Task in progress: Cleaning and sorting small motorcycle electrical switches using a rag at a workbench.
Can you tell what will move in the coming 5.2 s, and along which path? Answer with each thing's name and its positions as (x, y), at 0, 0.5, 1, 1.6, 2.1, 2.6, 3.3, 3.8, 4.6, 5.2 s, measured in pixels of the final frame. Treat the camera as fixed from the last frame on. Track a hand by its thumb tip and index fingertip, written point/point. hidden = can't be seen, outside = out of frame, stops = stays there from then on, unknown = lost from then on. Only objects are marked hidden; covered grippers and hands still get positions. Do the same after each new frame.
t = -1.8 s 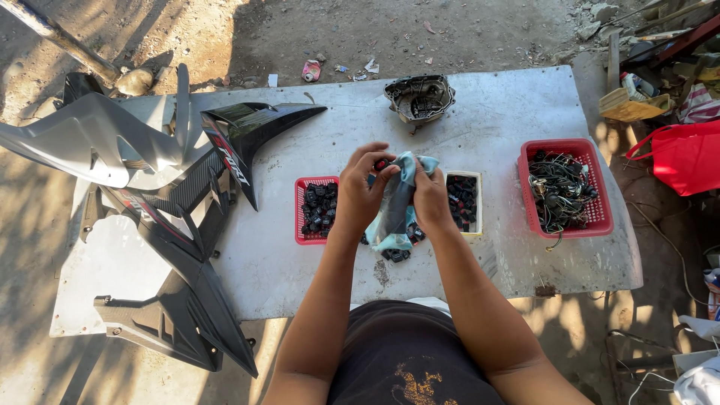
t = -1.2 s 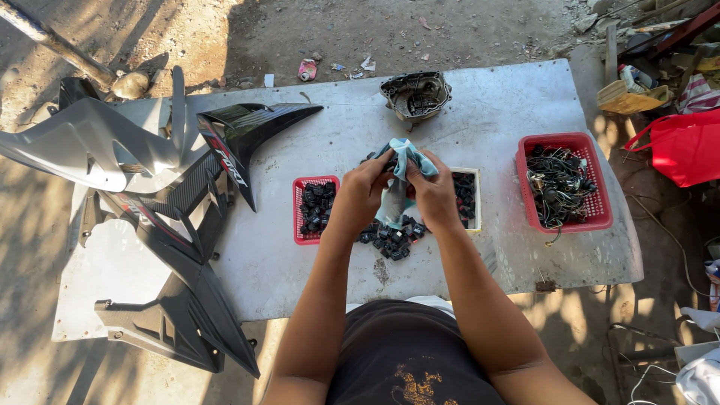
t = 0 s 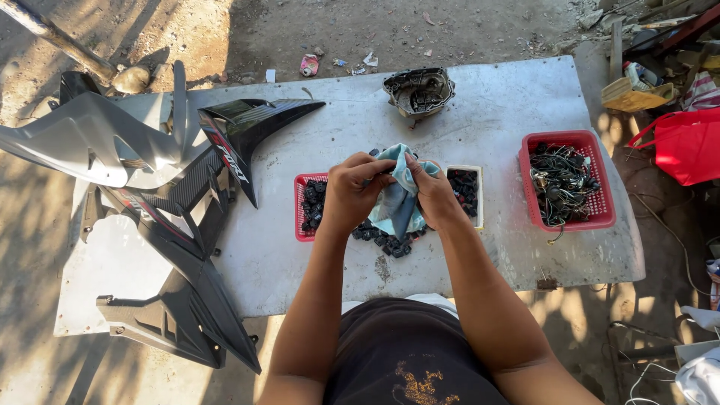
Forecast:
light blue rag: (397, 194) (403, 208) (405, 212) (397, 217) (404, 213) (391, 220) (363, 224) (371, 225) (438, 220) (513, 191)
small black switch with red button: (390, 172) (393, 177) (389, 178) (385, 180) (386, 184) (379, 187) (352, 195) (361, 194) (438, 195) (511, 177)
left hand: (392, 175)/(394, 162) (396, 182)/(400, 168) (393, 179)/(401, 169) (390, 178)/(399, 172) (393, 187)/(397, 176) (381, 192)/(384, 177) (353, 197)/(356, 184) (361, 198)/(364, 184) (441, 199)/(451, 186) (510, 182)/(513, 169)
right hand: (402, 157)/(401, 167) (409, 159)/(415, 190) (403, 161)/(408, 194) (406, 156)/(413, 195) (407, 177)/(404, 195) (402, 183)/(402, 188) (374, 186)/(376, 194) (392, 190)/(390, 199) (454, 190)/(450, 201) (503, 204)/(514, 209)

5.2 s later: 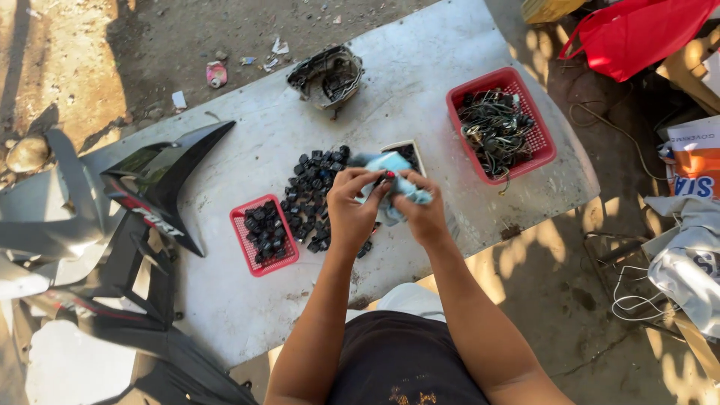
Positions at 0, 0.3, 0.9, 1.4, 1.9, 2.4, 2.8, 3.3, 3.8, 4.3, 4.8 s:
light blue rag: (398, 186) (403, 222) (406, 219) (412, 222) (392, 226) (385, 225) (384, 227) (383, 225) (378, 222) (347, 194) (352, 169)
small black switch with red button: (386, 179) (398, 173) (398, 190) (404, 189) hidden hidden hidden hidden hidden hidden hidden
small black switch with red button: hidden hidden hidden hidden hidden hidden (364, 198) (363, 200) (356, 198) (334, 183) (328, 174)
left hand: (387, 183)/(384, 170) (397, 179)/(392, 170) (396, 195)/(394, 190) (400, 197)/(399, 186) (365, 224)/(369, 222) (359, 203)/(357, 200) (366, 203)/(362, 202) (363, 202)/(361, 201) (357, 198)/(356, 202) (330, 176)/(329, 176) (338, 167)/(339, 159)
right hand: (392, 203)/(403, 205) (404, 176)/(398, 185) (399, 195)/(399, 194) (405, 194)/(412, 194) (385, 208)/(387, 197) (367, 207)/(367, 188) (367, 211)/(366, 194) (366, 210)/(364, 196) (361, 212)/(356, 195) (344, 189)/(336, 161) (347, 159)/(352, 139)

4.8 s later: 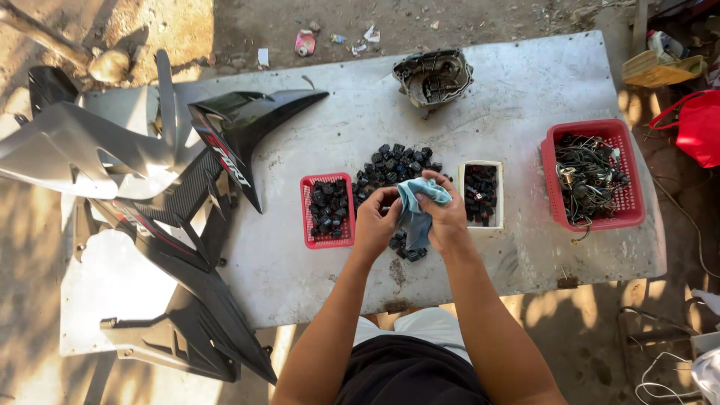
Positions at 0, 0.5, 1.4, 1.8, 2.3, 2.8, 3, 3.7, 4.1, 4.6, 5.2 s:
light blue rag: (417, 207) (424, 223) (428, 244) (434, 250) (432, 240) (453, 224) (445, 228) (435, 251) stops
small black switch with red button: (388, 206) (411, 206) (426, 223) (436, 228) (433, 215) (430, 202) (423, 198) (431, 209) (431, 211) (431, 214) (431, 217)
left hand: (403, 201)/(405, 192) (420, 206)/(421, 196) (435, 223)/(437, 214) (443, 229)/(446, 220) (442, 219)/(445, 217) (424, 202)/(425, 188) (414, 195)/(425, 197) (423, 203)/(431, 199) (417, 199)/(428, 198) (426, 216)/(437, 207) (433, 218)/(434, 211)
right hand: (415, 195)/(425, 172) (428, 181)/(428, 203) (438, 195)/(435, 207) (439, 210)/(438, 208) (439, 191)/(433, 201) (456, 195)/(450, 198) (428, 224)/(429, 193) (438, 216)/(441, 206) (427, 214)/(429, 202) (432, 201)/(439, 205) (434, 193)/(436, 207)

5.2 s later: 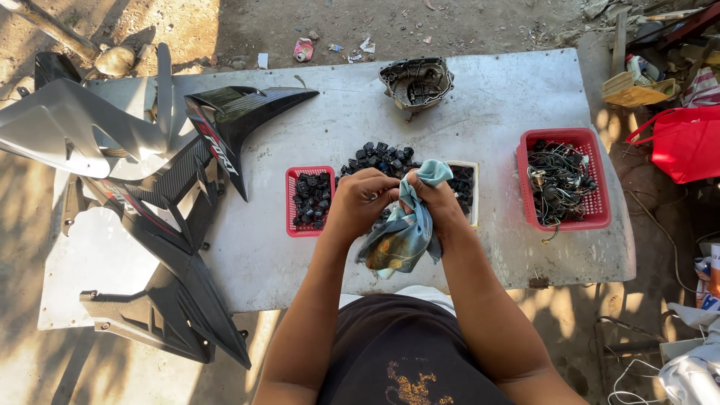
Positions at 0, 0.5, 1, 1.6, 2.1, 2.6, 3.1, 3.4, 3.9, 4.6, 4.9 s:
light blue rag: (405, 227) (403, 223) (400, 225) (405, 220) (410, 217) (414, 198) (410, 182) (408, 186) (399, 215) (418, 183) (401, 169)
small black switch with red button: (399, 189) (398, 185) (393, 181) (396, 179) (400, 184) (394, 171) (390, 163) (391, 173) hidden hidden hidden
left hand: (401, 190)/(402, 183) (395, 187)/(396, 180) (388, 184)/(390, 177) (393, 183)/(394, 174) (401, 188)/(404, 177) (392, 177)/(384, 172) (386, 176)/(389, 155) (386, 177)/(381, 151) (390, 179)/(390, 194) (383, 170)/(388, 185) (387, 168)/(395, 169)
right hand: (406, 174)/(408, 189) (397, 180)/(400, 175) (396, 180)/(398, 172) (400, 174)/(406, 174) (408, 167)/(414, 175) (433, 156)/(427, 161) (387, 172)/(400, 164) (395, 172)/(392, 170) (391, 187)/(388, 189) (426, 153)/(443, 149) (411, 173)/(399, 159)

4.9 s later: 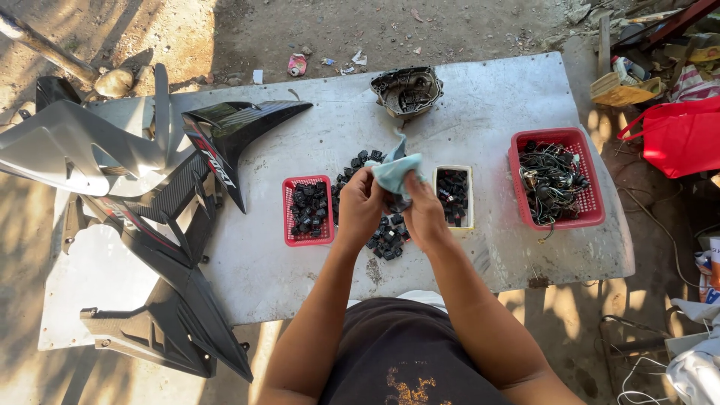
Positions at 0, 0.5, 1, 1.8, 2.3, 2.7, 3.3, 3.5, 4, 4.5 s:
light blue rag: (395, 173) (400, 205) (396, 216) (413, 210) (403, 222) (406, 219) (409, 217) (408, 218) (413, 230) (416, 227)
left hand: (381, 173)/(389, 174) (384, 176)/(392, 183) (378, 176)/(375, 200) (365, 167)/(368, 184) (386, 171)/(376, 195) (389, 182)/(384, 207) (393, 182)/(389, 206) (390, 182)/(383, 202) (403, 193)/(394, 198) (407, 194)/(395, 202)
right hand: (405, 177)/(393, 164) (410, 174)/(400, 179) (392, 191)/(385, 189) (415, 184)/(401, 179) (397, 194)/(389, 180) (404, 188)/(396, 181) (405, 181)/(399, 179) (402, 179)/(400, 177) (412, 185)/(411, 193) (411, 188)/(408, 193)

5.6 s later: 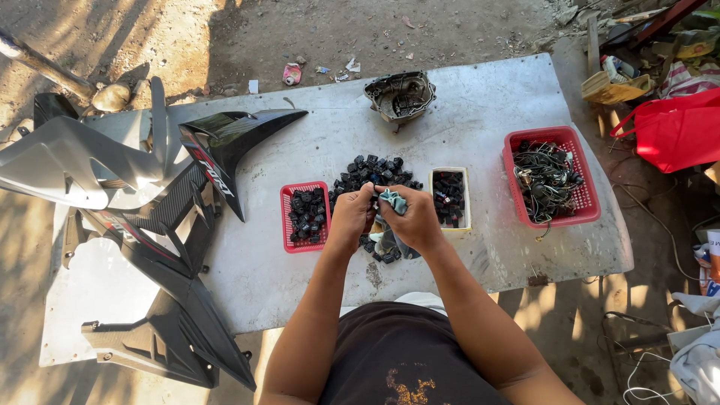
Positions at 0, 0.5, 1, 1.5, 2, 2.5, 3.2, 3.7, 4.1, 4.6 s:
small black switch with red button: (375, 198) (371, 198) (373, 193) (367, 198) (369, 197) (370, 200) (381, 188) (389, 180) (397, 185) (397, 181)
left hand: (371, 184)/(361, 208) (366, 182)/(360, 210) (367, 183)/(362, 210) (361, 182)/(359, 207) (366, 182)/(360, 210) (369, 178)/(362, 209) (376, 182)/(372, 202) (380, 180)/(380, 202) (373, 180)/(380, 178) (393, 186)/(392, 179)
right hand: (382, 201)/(376, 189) (380, 205)/(373, 191) (381, 199)/(375, 187) (391, 201)/(381, 184) (381, 201)/(373, 192) (386, 202)/(377, 193) (381, 187)/(374, 181) (399, 175)/(391, 182) (408, 173)/(396, 183) (407, 174)/(400, 183)

